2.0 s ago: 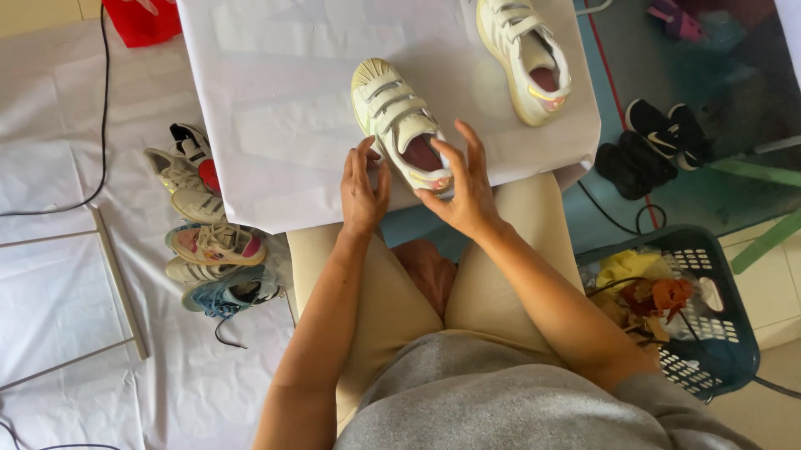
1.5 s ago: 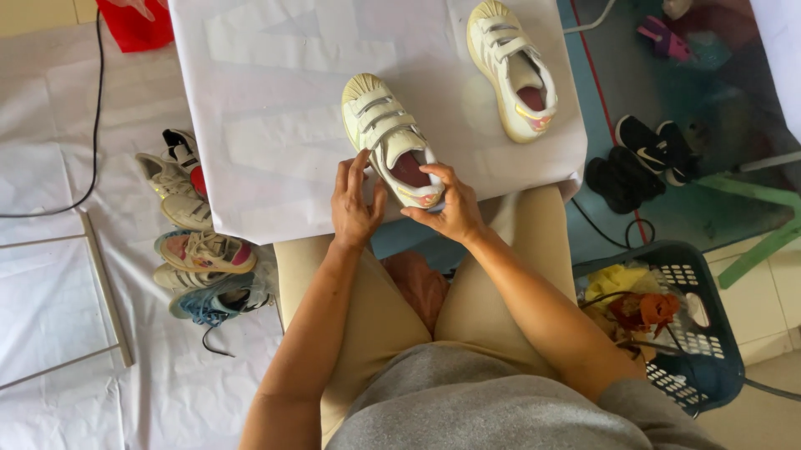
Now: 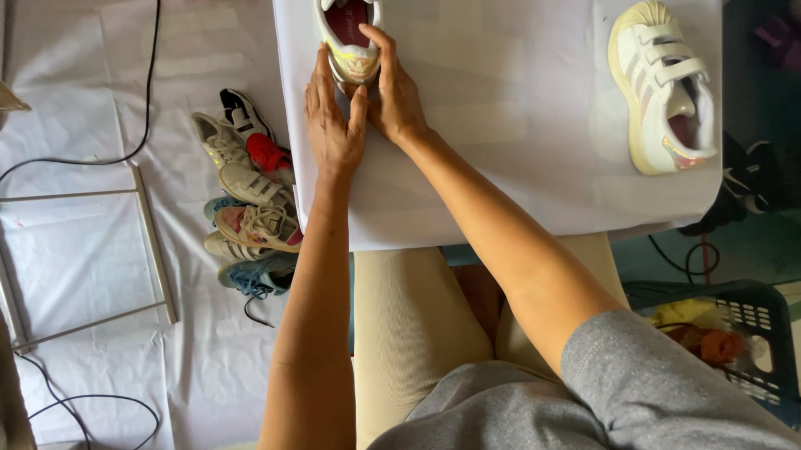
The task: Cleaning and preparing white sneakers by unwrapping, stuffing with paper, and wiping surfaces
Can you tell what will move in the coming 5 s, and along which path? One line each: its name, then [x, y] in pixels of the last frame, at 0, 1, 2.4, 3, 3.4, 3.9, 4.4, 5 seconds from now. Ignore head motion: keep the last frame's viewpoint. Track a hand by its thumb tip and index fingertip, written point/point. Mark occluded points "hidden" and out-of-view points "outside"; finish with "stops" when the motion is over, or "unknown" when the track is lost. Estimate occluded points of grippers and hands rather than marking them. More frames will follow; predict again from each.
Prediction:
white velcro sneaker: [661, 87] [661, 87] [496, 185] [501, 185] [509, 184] stops
left hand: [360, 87]/[324, 48] [357, 96]/[309, 63] [538, 208]/[546, 181] [537, 208]/[554, 172] [542, 205]/[561, 183] stops
right hand: [346, 85]/[365, 31] [456, 188]/[481, 134] [553, 270]/[550, 249] [555, 208]/[548, 195] [556, 204]/[564, 192] [574, 210]/[588, 224] [564, 198]/[560, 205] [563, 189]/[563, 203]

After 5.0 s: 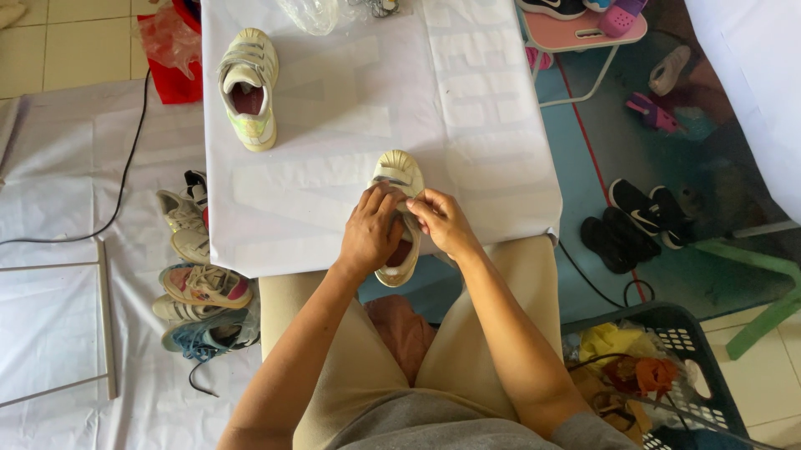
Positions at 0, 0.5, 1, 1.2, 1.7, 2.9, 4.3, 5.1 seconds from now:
white velcro sneaker: [397, 217] [396, 217] [406, 227] [401, 224] [403, 226] [400, 230] [414, 232] [416, 232]
left hand: [397, 221]/[403, 201] [401, 219]/[405, 201] [408, 212]/[407, 204] [392, 205]/[394, 201] [339, 200]/[351, 199] [399, 196]/[403, 178] [416, 209]/[412, 199] [426, 205]/[421, 195]
right hand: [409, 203]/[414, 215] [407, 205]/[418, 223] [414, 192]/[419, 209] [418, 189]/[417, 198] [416, 206]/[415, 194] [412, 214]/[422, 207] [431, 204]/[429, 202] [431, 188]/[431, 182]

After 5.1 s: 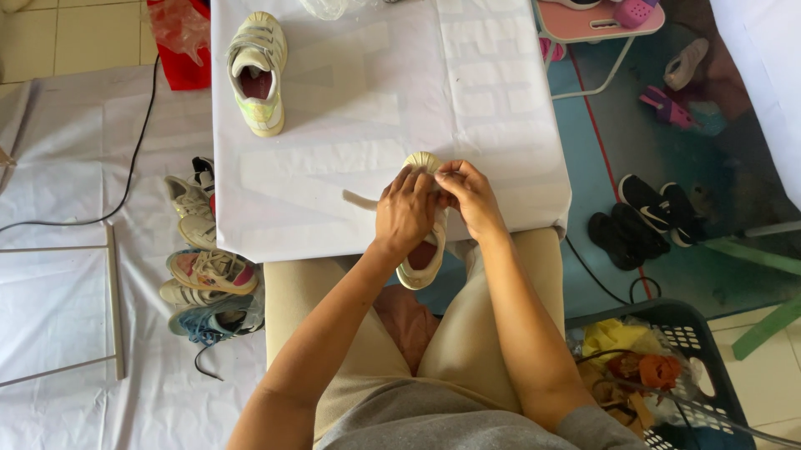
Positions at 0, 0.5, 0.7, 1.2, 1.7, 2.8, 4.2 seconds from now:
left hand: [433, 193]/[428, 182] [359, 171]/[368, 172] [362, 177]/[348, 162] [387, 173]/[405, 141] [386, 174]/[380, 166] [420, 185]/[424, 176] [409, 178]/[412, 163]
right hand: [439, 176]/[439, 170] [433, 181]/[431, 172] [440, 177]/[439, 170] [434, 187]/[439, 179] [433, 188]/[441, 183] [434, 188]/[440, 192] [423, 184]/[425, 173]

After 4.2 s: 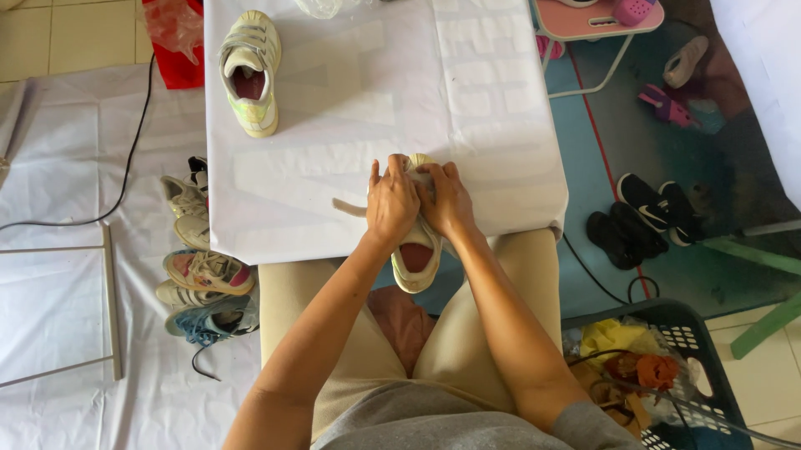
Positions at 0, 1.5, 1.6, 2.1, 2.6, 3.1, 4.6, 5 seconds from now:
left hand: [403, 179]/[407, 164] [413, 185]/[404, 167] [412, 185]/[403, 168] [426, 191]/[423, 174] [399, 179]/[400, 170] [402, 178]/[402, 164] [406, 193]/[413, 175] [421, 191]/[411, 185]
right hand: [418, 185]/[420, 173] [429, 179]/[432, 179] [422, 181]/[433, 180] [435, 172]/[432, 179] [417, 178]/[419, 174] [420, 183]/[429, 165] [439, 188]/[436, 176] [435, 186]/[434, 175]

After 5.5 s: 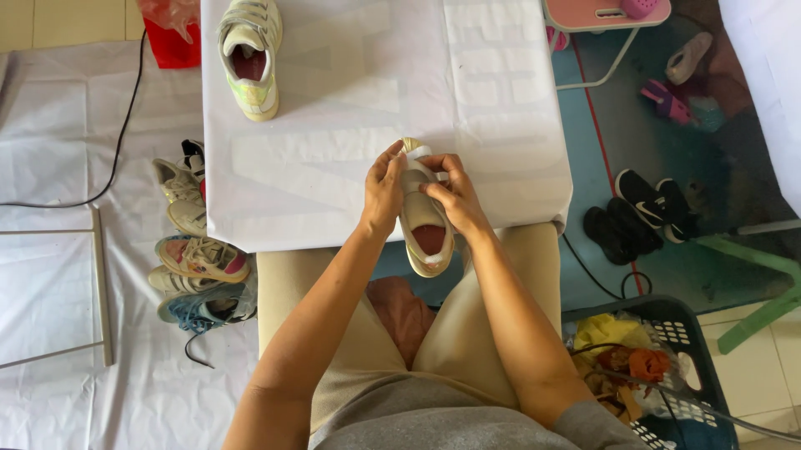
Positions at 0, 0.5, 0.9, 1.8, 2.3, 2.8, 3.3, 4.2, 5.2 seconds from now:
left hand: [408, 157]/[419, 159] [412, 204]/[409, 169] [425, 205]/[413, 167] [405, 190]/[395, 164] [407, 195]/[392, 163] [407, 194]/[394, 164] [405, 193]/[392, 163] [403, 197]/[374, 170] [399, 171]/[408, 136]
right hand: [420, 190]/[421, 165] [419, 201]/[422, 150] [439, 175]/[443, 141] [424, 176]/[418, 173] [424, 180]/[414, 170] [423, 177]/[421, 173] [430, 172]/[429, 164] [429, 171]/[431, 162] [426, 180]/[434, 145]

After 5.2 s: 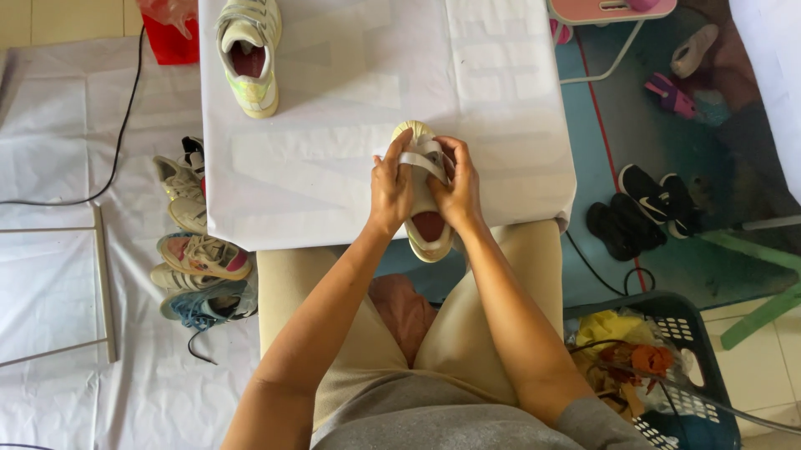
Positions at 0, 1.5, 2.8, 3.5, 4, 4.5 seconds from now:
left hand: [401, 167]/[411, 132] [411, 139]/[399, 132] [399, 172]/[404, 140] [389, 212]/[370, 185] [387, 217]/[375, 198] [385, 220]/[374, 203]
right hand: [429, 176]/[437, 140] [437, 170]/[436, 145] [428, 169]/[433, 145] [499, 153]/[462, 147] [464, 165]/[445, 163] [467, 167]/[457, 165]

